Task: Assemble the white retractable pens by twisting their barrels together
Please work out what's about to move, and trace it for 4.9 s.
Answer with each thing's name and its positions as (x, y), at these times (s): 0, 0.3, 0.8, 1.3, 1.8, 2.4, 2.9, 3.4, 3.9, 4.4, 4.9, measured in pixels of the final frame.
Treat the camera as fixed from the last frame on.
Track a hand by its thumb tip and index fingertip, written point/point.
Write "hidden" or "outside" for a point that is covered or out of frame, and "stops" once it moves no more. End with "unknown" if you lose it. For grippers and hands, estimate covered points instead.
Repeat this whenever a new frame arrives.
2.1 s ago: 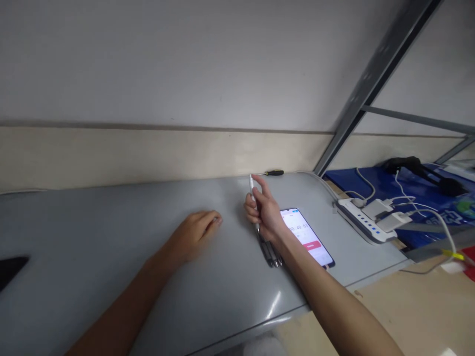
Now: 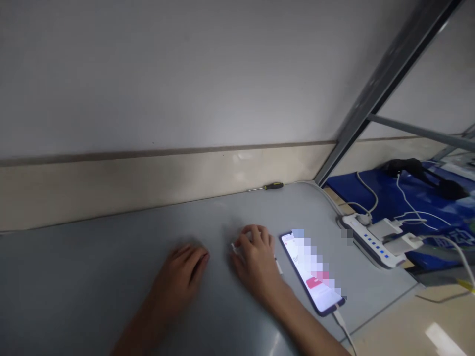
white retractable pen: (239, 256) (251, 259) (255, 262) hidden hidden hidden hidden hidden hidden hidden hidden
bunch of retractable pens: (273, 261) (262, 246) (266, 242) (250, 240) (215, 237) (213, 225) (206, 201) (195, 182) (172, 188) (164, 185) (169, 186)
left hand: (206, 258)/(208, 263) (211, 257)/(212, 265) (208, 254)/(210, 259) (212, 254)/(213, 258) (218, 258)/(219, 246) (225, 257)/(211, 256) (212, 218)/(207, 221) (196, 193)/(199, 190) (190, 198)/(192, 189) (180, 196)/(183, 185) (185, 199)/(189, 189)
right hand: (237, 253)/(235, 246) (254, 266)/(259, 237) (263, 280)/(271, 249) (251, 281)/(251, 271) (193, 282)/(189, 260) (185, 272)/(185, 243) (188, 256)/(188, 244) (205, 222)/(204, 211) (221, 192)/(224, 190) (227, 186)/(231, 185) (230, 187)/(233, 185)

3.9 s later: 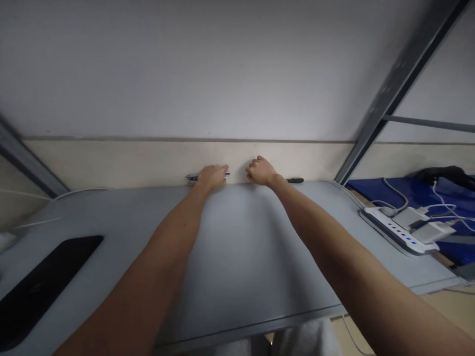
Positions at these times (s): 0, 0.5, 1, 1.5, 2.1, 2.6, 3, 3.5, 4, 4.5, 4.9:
bunch of retractable pens: (207, 176) (201, 173) (204, 175) (207, 176) (209, 179) (213, 179) (213, 182) (214, 200) (214, 236) (217, 245) (214, 245)
left hand: (224, 179)/(225, 173) (217, 177)/(219, 170) (220, 180)/(222, 174) (222, 182)/(226, 175) (223, 184)/(227, 178) (227, 185)/(231, 178) (230, 187)/(232, 179) (232, 182)/(227, 185) (227, 208)/(222, 214) (232, 214)/(229, 215) (230, 212)/(227, 215)
right hand: (249, 174)/(251, 175) (254, 172)/(256, 174) (256, 173)/(258, 174) (254, 173)/(256, 175) (250, 176)/(252, 177) (247, 178)/(250, 178) (245, 180)/(247, 182) (237, 184)/(238, 190) (234, 209)/(230, 207) (235, 227)/(230, 218) (234, 226)/(226, 218)

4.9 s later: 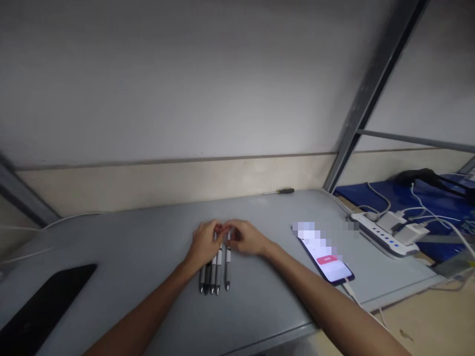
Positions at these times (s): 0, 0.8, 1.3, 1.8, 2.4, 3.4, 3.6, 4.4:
white retractable pen: (228, 261) (227, 256) (228, 257) (237, 234) (239, 224) (233, 231) (234, 233) (230, 230)
left hand: (226, 230)/(223, 233) (223, 238)/(225, 233) (220, 238)/(222, 235) (218, 236)/(220, 232) (222, 237)/(226, 225) (223, 233)/(230, 234) (224, 233)/(227, 241) (223, 231)/(224, 238)
right hand: (230, 243)/(222, 236) (234, 244)/(229, 241) (235, 244)/(231, 241) (246, 228)/(243, 228) (251, 220)/(251, 221) (246, 220)/(253, 242) (246, 223)/(256, 244) (247, 229)/(248, 231)

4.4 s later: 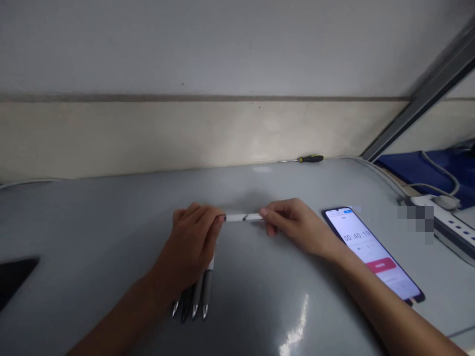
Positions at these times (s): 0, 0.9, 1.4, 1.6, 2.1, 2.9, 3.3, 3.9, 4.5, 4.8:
white retractable pen: (232, 218) (233, 217) (236, 217) (238, 214) (222, 207) (241, 210) (235, 219) (233, 216) stops
left hand: (220, 219)/(223, 226) (223, 220)/(224, 226) (226, 222)/(231, 225) (225, 224)/(236, 215) (216, 213)/(225, 208) (220, 219)/(231, 214) (227, 223)/(230, 226) (224, 221)/(228, 221) stops
right hand: (258, 219)/(259, 220) (257, 219)/(257, 215) (262, 217)/(257, 217) (267, 212)/(258, 210) (268, 203)/(277, 201) (264, 211)/(256, 206) (256, 222)/(251, 205) (258, 220)/(259, 216) (262, 209)/(266, 223) (262, 207)/(264, 220)

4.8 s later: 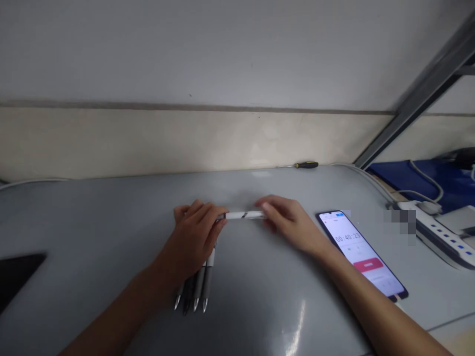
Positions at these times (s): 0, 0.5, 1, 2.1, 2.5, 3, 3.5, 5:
bunch of retractable pens: (197, 278) (197, 278) (197, 278) (200, 268) (199, 267) (200, 266) (200, 266) (188, 278)
white retractable pen: (232, 216) (233, 216) (230, 217) (285, 219) (286, 217) (285, 219) (282, 240) (291, 253)
left hand: (223, 220)/(228, 219) (223, 220)/(227, 219) (221, 219)/(222, 224) (215, 230)/(220, 216) (212, 227)/(219, 215) (215, 227)/(220, 216) (222, 229)/(222, 217) (221, 219)/(228, 210)
right hand: (260, 208)/(262, 220) (258, 210)/(262, 226) (254, 218)/(256, 226) (281, 185)/(279, 180) (281, 184)/(279, 179) (276, 186)/(274, 184) (262, 214)/(259, 212) (269, 212)/(264, 205)

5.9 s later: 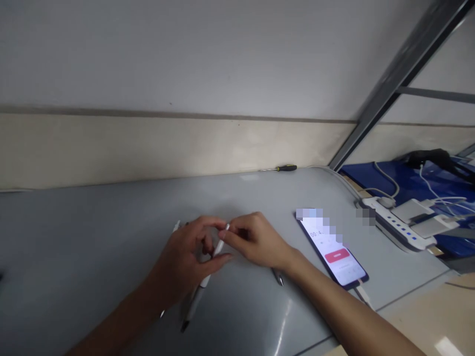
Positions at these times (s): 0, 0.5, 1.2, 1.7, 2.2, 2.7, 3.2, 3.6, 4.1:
white retractable pen: (207, 276) (222, 232) (215, 217) (209, 221) (208, 217) (208, 216) (209, 216) (210, 217) (216, 216)
left hand: (228, 256)/(225, 230) (220, 241)/(218, 234) (203, 223)/(205, 222) (198, 223)/(200, 232) (199, 219)/(201, 227) (200, 220)/(205, 220) (203, 221)/(205, 223) (202, 221)/(205, 223) (203, 221)/(209, 219)
right hand: (221, 236)/(239, 249) (251, 203)/(253, 221) (240, 198)/(244, 225) (234, 211)/(244, 236) (236, 211)/(237, 223) (234, 214)/(236, 218) (236, 215)/(238, 210) (237, 214)/(237, 212) (240, 215)/(239, 215)

